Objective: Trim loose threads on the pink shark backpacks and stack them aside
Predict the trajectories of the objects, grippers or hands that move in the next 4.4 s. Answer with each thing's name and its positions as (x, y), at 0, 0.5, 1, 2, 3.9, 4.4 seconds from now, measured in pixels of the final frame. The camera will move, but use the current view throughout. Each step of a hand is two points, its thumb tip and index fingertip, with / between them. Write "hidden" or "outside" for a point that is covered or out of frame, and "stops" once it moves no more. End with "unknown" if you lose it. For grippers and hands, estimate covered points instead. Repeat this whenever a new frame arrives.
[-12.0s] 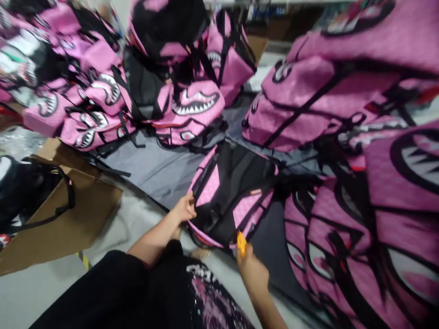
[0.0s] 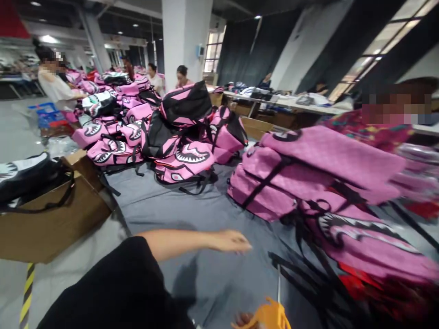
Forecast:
yellow thread trimming tool: hidden hidden (257, 300) (238, 279) outside outside
pink shark backpack: (185, 162) (181, 159) (186, 180) (202, 249) (217, 266) (214, 263)
left hand: (249, 247)/(246, 244) (191, 186)/(190, 183) unknown

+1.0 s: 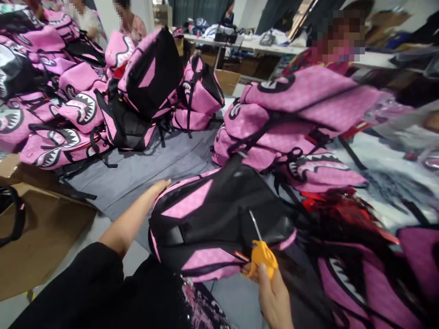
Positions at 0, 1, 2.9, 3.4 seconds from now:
yellow thread trimming tool: (263, 258) (242, 243) outside (211, 321)
pink shark backpack: (171, 166) (208, 236) (227, 248) (222, 245)
right hand: (260, 262)/(252, 262) (241, 253)/(245, 255) outside outside

